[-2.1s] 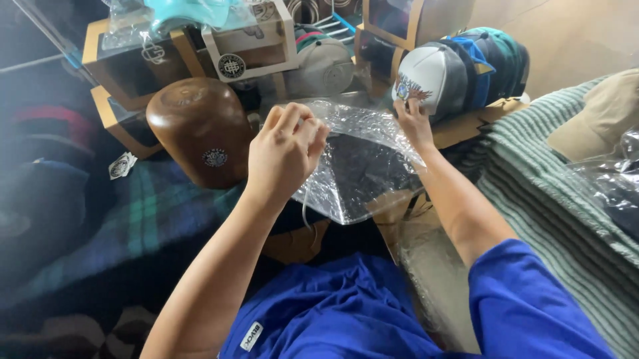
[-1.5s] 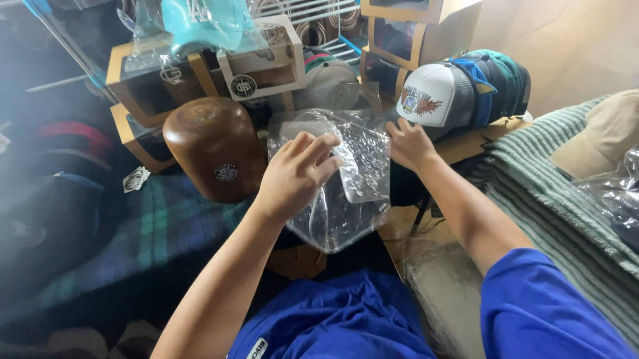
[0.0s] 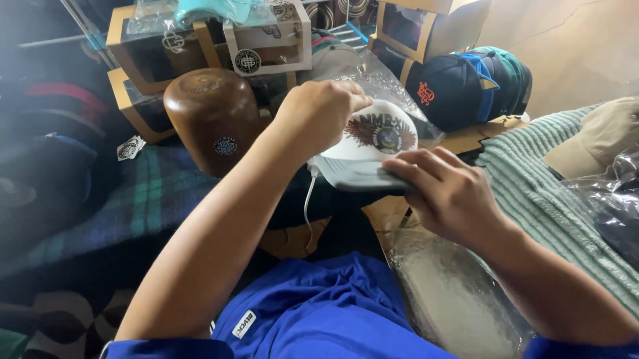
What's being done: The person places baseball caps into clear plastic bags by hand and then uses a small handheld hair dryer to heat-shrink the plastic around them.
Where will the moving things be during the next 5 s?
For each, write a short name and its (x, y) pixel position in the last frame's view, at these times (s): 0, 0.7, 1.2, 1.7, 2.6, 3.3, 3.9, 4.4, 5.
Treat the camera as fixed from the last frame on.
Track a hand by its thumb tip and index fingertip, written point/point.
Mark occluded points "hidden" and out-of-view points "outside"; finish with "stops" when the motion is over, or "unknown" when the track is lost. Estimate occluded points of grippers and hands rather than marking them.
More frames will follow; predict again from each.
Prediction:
white and grey cap with winged logo: (371, 142) (370, 112) (318, 94) (393, 36) (369, 11) (301, 73) (300, 93) (302, 92) (311, 105)
clear plastic bag: (384, 100) (388, 93) (314, 77) (397, 31) (392, 43) (311, 101) (313, 125) (311, 129) (316, 135)
left hand: (334, 111)/(369, 96) (330, 82)/(346, 69) (374, 107)/(382, 99) (361, 127)/(339, 53) (386, 167)/(394, 152) (288, 136)/(270, 132) (293, 147)/(291, 152) (290, 145)/(280, 151) (281, 155)/(279, 151)
right hand: (407, 183)/(390, 159) (405, 153)/(386, 137) (370, 142)/(352, 130) (396, 94)/(398, 80) (378, 62)/(377, 46) (342, 122)/(310, 95) (334, 142)/(324, 107) (314, 149)/(324, 113) (372, 186)/(347, 187)

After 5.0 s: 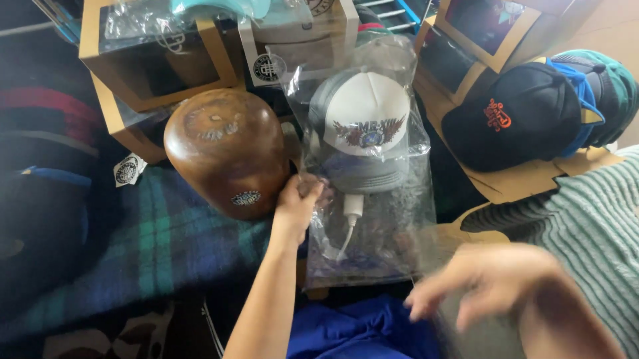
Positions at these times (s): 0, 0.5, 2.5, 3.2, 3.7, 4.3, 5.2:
white and grey cap with winged logo: (361, 125) (379, 136) (318, 51) (223, 103) (229, 116) (237, 176) (143, 247)
clear plastic bag: (364, 165) (374, 167) (308, 59) (228, 127) (233, 132) (219, 170) (122, 250)
left hand: (319, 187)/(316, 179) (315, 174)/(320, 173) (117, 7)/(108, 35) (145, 250)/(188, 197) (175, 212)/(169, 187) (126, 230)/(135, 201) (49, 351)/(65, 268)
right hand: (453, 308)/(412, 288) (440, 171)/(431, 174) outside (359, 149)/(352, 155) (361, 166)/(352, 151) (385, 87)/(370, 89) (278, 167)/(272, 162)

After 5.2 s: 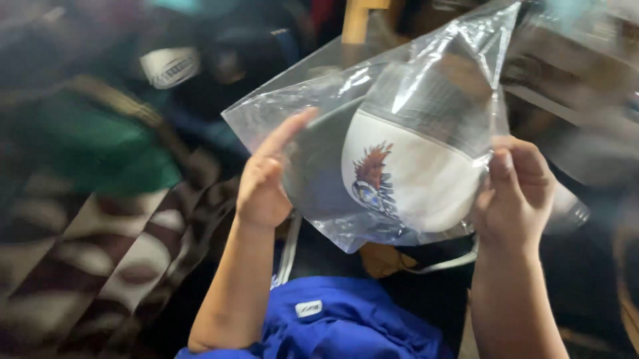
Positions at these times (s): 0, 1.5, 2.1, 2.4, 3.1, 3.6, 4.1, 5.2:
white and grey cap with winged logo: (404, 150) outside outside outside hidden hidden hidden hidden
clear plastic bag: (389, 140) outside outside outside hidden hidden hidden hidden
left hand: (272, 168)/(299, 117) outside outside (153, 240)/(159, 230) outside outside outside outside
right hand: (503, 159)/(499, 151) outside (121, 196)/(119, 176) (229, 267)/(217, 243) outside outside outside outside

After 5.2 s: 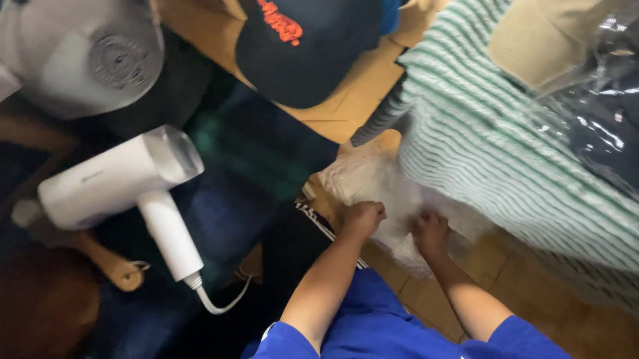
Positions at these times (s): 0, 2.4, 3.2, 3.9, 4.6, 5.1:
clear plastic bag: hidden hidden (395, 274) outside outside outside
left hand: (384, 216)/(380, 216) (377, 190)/(376, 182) (308, 247)/(307, 245) outside outside outside

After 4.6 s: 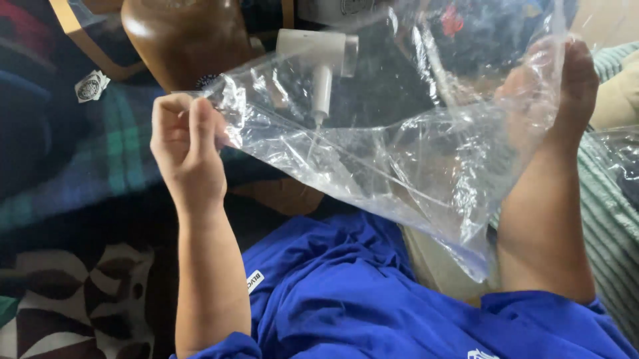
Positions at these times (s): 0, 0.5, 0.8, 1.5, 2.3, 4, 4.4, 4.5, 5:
black cap with red logo: (469, 32) (469, 32) (469, 32) (469, 32) (469, 32) hidden (499, 21) (413, 80) (407, 96)
clear plastic bag: (409, 140) (323, 111) (338, 132) (244, 71) (220, 87) (209, 82) (198, 114) (188, 125) (185, 150)
left hand: (204, 103)/(201, 112) (116, 139)/(110, 74) (223, 167)/(212, 143) (31, 1)/outside (328, 145)/(325, 103) (289, 115)/(280, 85) (267, 106)/(254, 70) (262, 106)/(252, 70) (259, 110)/(260, 71)
right hand: (564, 48)/(545, 51) outside/(581, 14) outside/(575, 5) (464, 29)/(462, 34) (362, 114)/(360, 114) unknown

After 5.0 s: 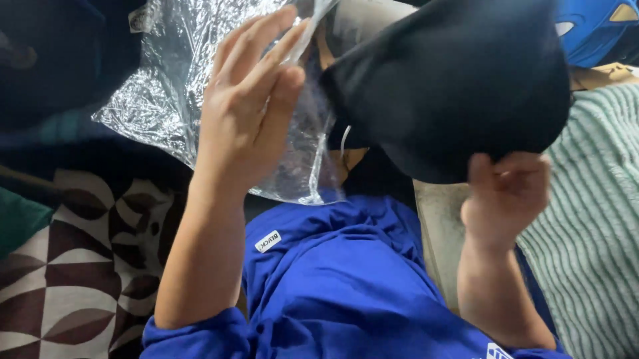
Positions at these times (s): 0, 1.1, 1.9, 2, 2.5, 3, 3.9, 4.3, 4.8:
black cap with red logo: (454, 90) (458, 79) outside outside (424, 10) (402, 22) (411, 27) (409, 39) (413, 45)
clear plastic bag: (220, 100) (445, 89) (568, 75) (567, 94) (416, 88) (397, 109) (410, 108) (403, 117) (400, 123)
left hand: (302, 72)/(311, 30) (422, 290)/(450, 287) (454, 176)/(474, 152) (455, 201)/(473, 182) (373, 181)/(379, 182) (323, 86)/(305, 75) (347, 92)/(349, 58) (356, 96)/(334, 50) (332, 66)/(314, 62)
right hand: (476, 160)/(500, 174) (481, 148)/(491, 117) (536, 99)/(532, 72) (539, 84)/(547, 58) (433, 65)/(471, 51) (405, 86)/(432, 58) (415, 299)/(380, 244) (478, 107)/(475, 114) (492, 96)/(478, 108)

